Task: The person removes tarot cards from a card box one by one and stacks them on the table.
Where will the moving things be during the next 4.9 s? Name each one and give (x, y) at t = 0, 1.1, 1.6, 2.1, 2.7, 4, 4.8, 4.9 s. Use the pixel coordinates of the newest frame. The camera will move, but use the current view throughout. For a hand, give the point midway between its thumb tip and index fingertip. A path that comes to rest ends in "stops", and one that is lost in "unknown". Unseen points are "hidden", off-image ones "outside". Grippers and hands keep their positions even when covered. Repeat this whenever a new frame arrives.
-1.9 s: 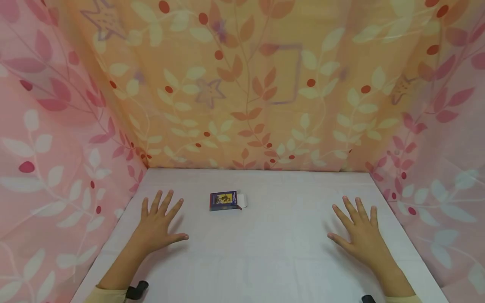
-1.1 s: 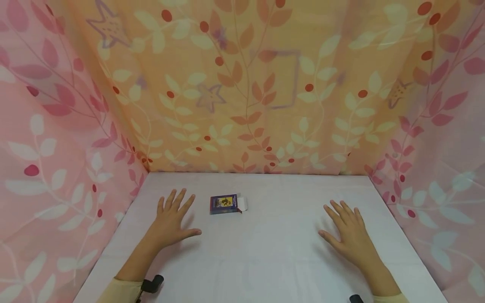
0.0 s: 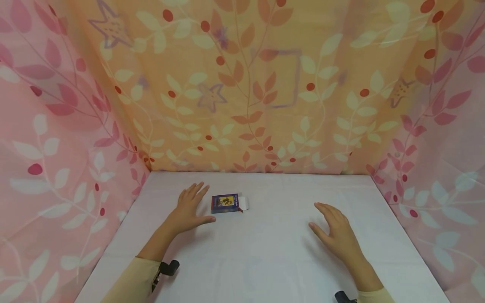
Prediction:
purple tarot card box: (226, 203) (226, 203) (226, 202) (226, 202) (223, 200) (228, 216) (232, 224) (232, 225)
left hand: (210, 203) (221, 200) (223, 202) (223, 203) (220, 202) (224, 219) (228, 228) (228, 229)
right hand: (313, 217) (289, 214) (276, 213) (267, 213) (264, 215) (263, 214) (255, 224) (254, 225)

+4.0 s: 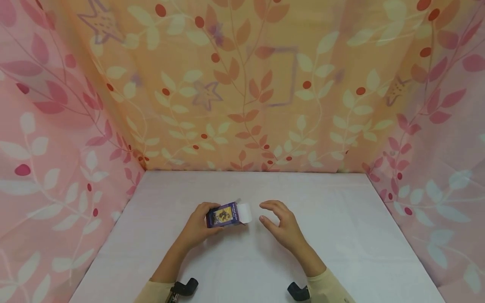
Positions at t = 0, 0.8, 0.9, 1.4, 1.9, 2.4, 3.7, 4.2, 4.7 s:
purple tarot card box: (224, 215) (227, 224) (227, 225) (229, 227) (230, 229) (232, 230) (230, 224) (228, 225) (226, 224)
left hand: (220, 218) (224, 228) (224, 229) (225, 230) (228, 232) (229, 233) (228, 227) (227, 228) (223, 227)
right hand: (259, 213) (251, 223) (250, 225) (246, 228) (246, 228) (248, 229) (256, 221) (262, 215) (268, 211)

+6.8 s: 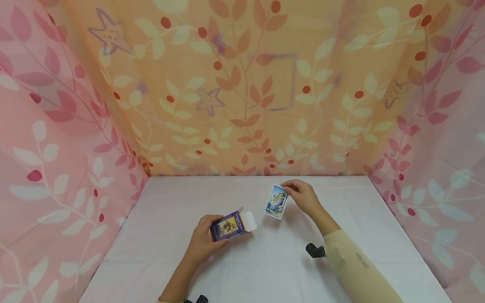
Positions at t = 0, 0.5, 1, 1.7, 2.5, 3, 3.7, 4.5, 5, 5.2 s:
blue tarot card: (277, 202) (275, 203) (274, 203) (271, 206) (270, 208) stops
right hand: (283, 187) (279, 188) (275, 190) (271, 193) (269, 196) (269, 198) (268, 197) (266, 205) (263, 212) (260, 214)

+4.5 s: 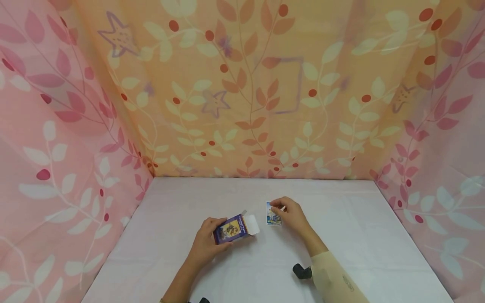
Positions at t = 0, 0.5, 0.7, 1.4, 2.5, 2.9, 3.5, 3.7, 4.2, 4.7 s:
right hand: (270, 208) (267, 215) (264, 217) (260, 224) (254, 229) stops

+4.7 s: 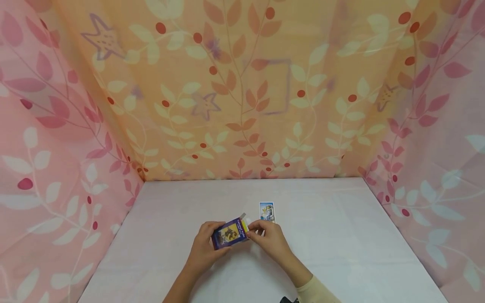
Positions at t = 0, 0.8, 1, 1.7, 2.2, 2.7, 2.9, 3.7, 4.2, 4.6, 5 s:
yellow tarot card: (245, 226) (246, 226) (247, 225) (249, 220) (253, 217) (258, 213) (260, 211) (269, 203) stops
right hand: (247, 233) (251, 228) (252, 226) (260, 217) (265, 212) (272, 206) (274, 203) (278, 191) (277, 189) (275, 189) (273, 191)

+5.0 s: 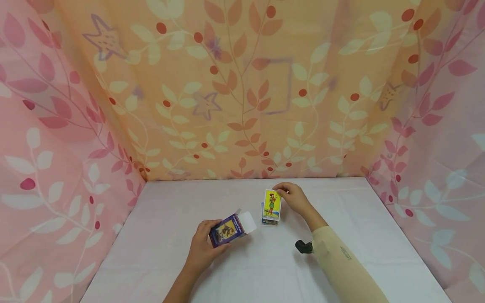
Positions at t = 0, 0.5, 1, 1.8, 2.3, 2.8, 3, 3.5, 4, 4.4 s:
right hand: (275, 190) (274, 194) (273, 196) (271, 199) (269, 200) (270, 199) (271, 199) (270, 204) (266, 212) (260, 218)

